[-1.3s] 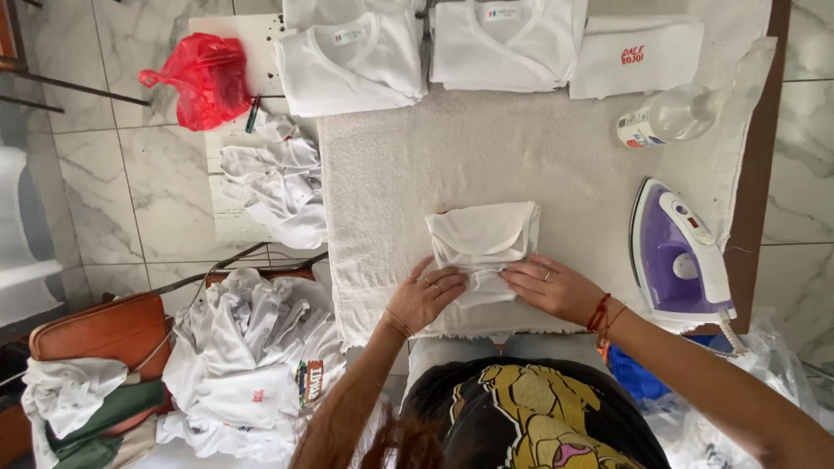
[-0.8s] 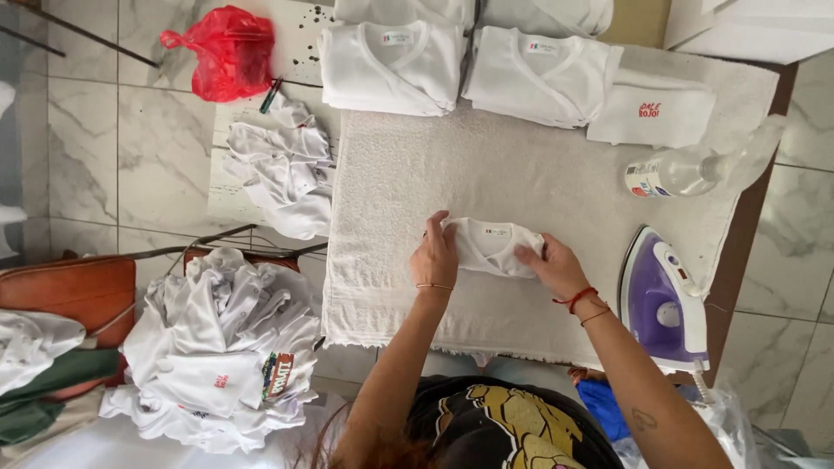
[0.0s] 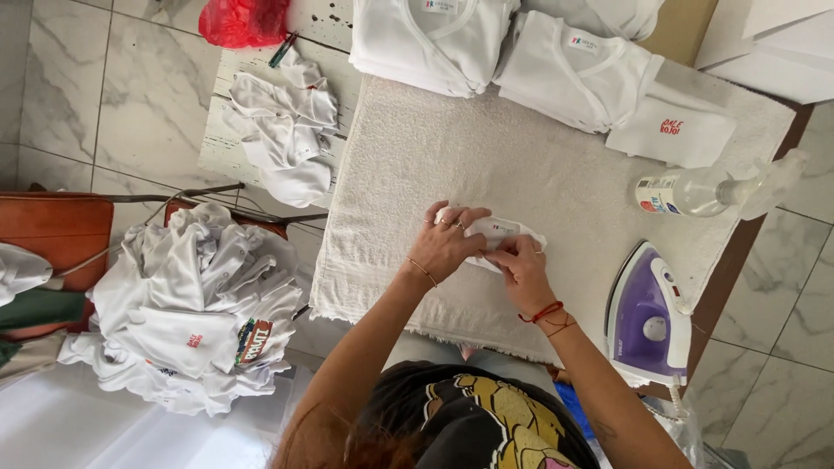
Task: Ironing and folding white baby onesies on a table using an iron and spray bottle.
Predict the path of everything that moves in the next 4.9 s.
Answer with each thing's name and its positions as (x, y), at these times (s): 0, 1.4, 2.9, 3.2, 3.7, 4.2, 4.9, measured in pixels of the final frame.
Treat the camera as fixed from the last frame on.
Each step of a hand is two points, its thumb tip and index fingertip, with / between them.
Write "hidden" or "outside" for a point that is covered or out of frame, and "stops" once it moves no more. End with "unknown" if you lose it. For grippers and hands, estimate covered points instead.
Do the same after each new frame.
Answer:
white baby onesie: (493, 240) (496, 238) (524, 205) (582, 73) (646, 102) stops
white baby onesie: (287, 124) (287, 124) (287, 124) (287, 124) (287, 124) (267, 119) (374, 256)
left hand: (485, 250)/(481, 243) (440, 245)/(427, 242) (499, 199)/(471, 197) (537, 50)/(516, 12) (308, 190)/(308, 179) (268, 157)/(267, 162) (466, 374)/(486, 361)
right hand: (501, 261)/(484, 255) (518, 277)/(528, 277) (548, 208)/(565, 203) (631, 72)/(644, 79) (446, 180)/(443, 168) (396, 193)/(398, 167) (472, 323)/(455, 296)

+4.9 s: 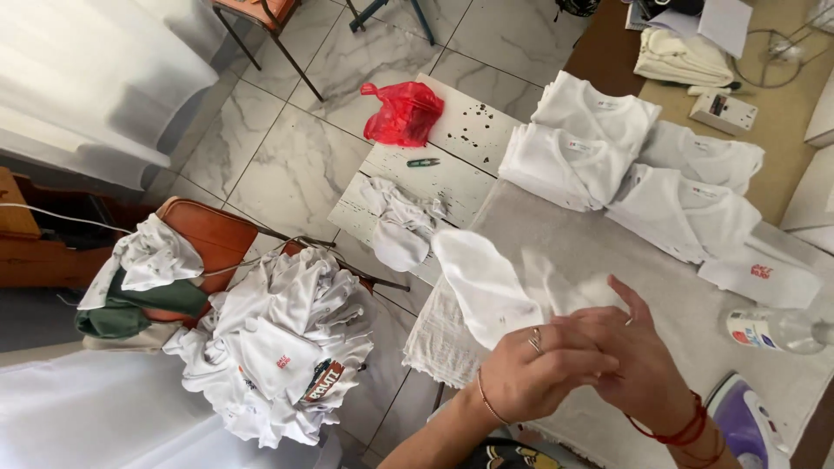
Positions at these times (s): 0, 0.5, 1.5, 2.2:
white baby onesie: (502, 289) (689, 414) (610, 434) (563, 320)
left hand: (593, 370)/(609, 357) (591, 376)/(591, 355) (547, 366)/(530, 343) (569, 416)/(567, 393)
right hand: (575, 351)/(558, 329) (705, 423)/(703, 391) (704, 405)/(696, 401) (643, 356)/(650, 356)

